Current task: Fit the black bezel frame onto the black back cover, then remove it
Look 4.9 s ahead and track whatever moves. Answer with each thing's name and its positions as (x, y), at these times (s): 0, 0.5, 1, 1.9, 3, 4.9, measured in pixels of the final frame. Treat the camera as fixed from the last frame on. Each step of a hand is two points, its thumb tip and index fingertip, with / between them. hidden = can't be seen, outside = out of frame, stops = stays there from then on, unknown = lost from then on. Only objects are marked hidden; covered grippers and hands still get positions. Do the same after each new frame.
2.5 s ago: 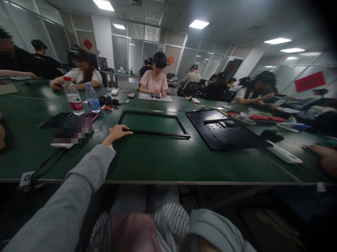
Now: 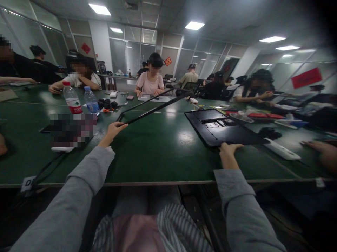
black bezel frame: (153, 104) (154, 101) (155, 111) (155, 121) (155, 125) (222, 125)
black back cover: hidden (188, 122) (155, 124) (155, 121) (155, 125) (221, 126)
left hand: (130, 124)/(125, 125) (129, 124)/(125, 124) (130, 128)/(126, 125) (133, 133)/(130, 132) (123, 126)/(121, 124) (120, 123)/(120, 122)

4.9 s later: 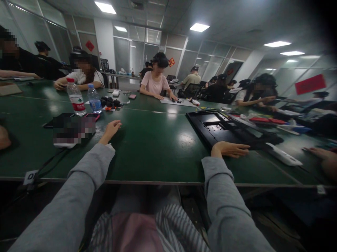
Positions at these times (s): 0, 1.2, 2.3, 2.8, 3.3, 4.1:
black bezel frame: (224, 127) (157, 117) (154, 126) (154, 125) (154, 120) (155, 104)
black back cover: (223, 128) (222, 130) (222, 130) (222, 130) (223, 129) (176, 121)
right hand: (215, 132)/(228, 125) (192, 130)/(199, 124) (189, 134)/(189, 129) (194, 132)/(196, 127) (231, 146)/(251, 147) (191, 130)/(196, 123)

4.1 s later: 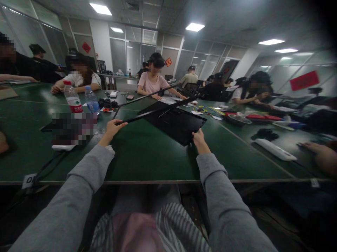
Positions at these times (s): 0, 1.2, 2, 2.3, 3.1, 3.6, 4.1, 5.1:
black bezel frame: (153, 104) (155, 121) (154, 121) (153, 121) (153, 124) (156, 122) (188, 120) hidden
black back cover: (174, 121) (155, 122) (154, 122) (153, 122) (153, 124) (156, 123) (188, 122) hidden
left hand: (129, 123)/(124, 123) (129, 128)/(125, 124) (119, 127)/(119, 126) (118, 127)/(118, 126) (118, 124)/(116, 125) (116, 124)/(111, 121) stops
right hand: (189, 129)/(194, 122) (186, 131)/(187, 127) unknown

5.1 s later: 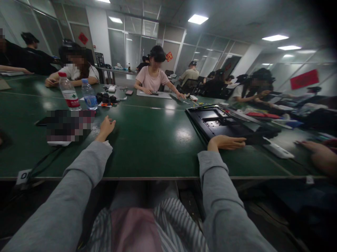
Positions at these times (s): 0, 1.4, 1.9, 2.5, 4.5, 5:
black bezel frame: hidden (151, 111) (151, 119) (152, 121) (157, 115) (155, 101)
black back cover: hidden (221, 125) (221, 125) (221, 125) (223, 125) (192, 121)
left hand: (114, 121)/(109, 116) (113, 116)/(112, 117) (115, 122)/(113, 124) (119, 123)/(115, 123) (132, 126)/(129, 126) (130, 119)/(125, 120)

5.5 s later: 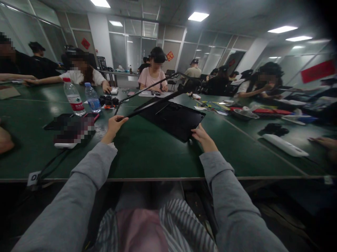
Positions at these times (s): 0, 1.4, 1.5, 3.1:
black bezel frame: (154, 97) (159, 117) (159, 117) (156, 120)
black back cover: (170, 117) (159, 118) (159, 118) (156, 121)
left hand: (130, 117)/(126, 118) (134, 128)/(131, 124) (132, 123)/(127, 118) (119, 121)/(118, 120)
right hand: (191, 129)/(196, 121) (193, 129)/(194, 124) (193, 129)/(193, 123) (189, 126)/(189, 122)

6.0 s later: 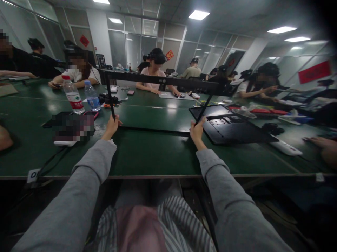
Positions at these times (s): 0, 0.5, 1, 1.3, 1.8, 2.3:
black bezel frame: (157, 106) (153, 117) (155, 121) stops
left hand: (118, 115)/(117, 116) (119, 122)/(119, 123) (122, 124)/(121, 125) (123, 123)/(122, 122) (134, 124)/(131, 122) (138, 130)/(133, 129)

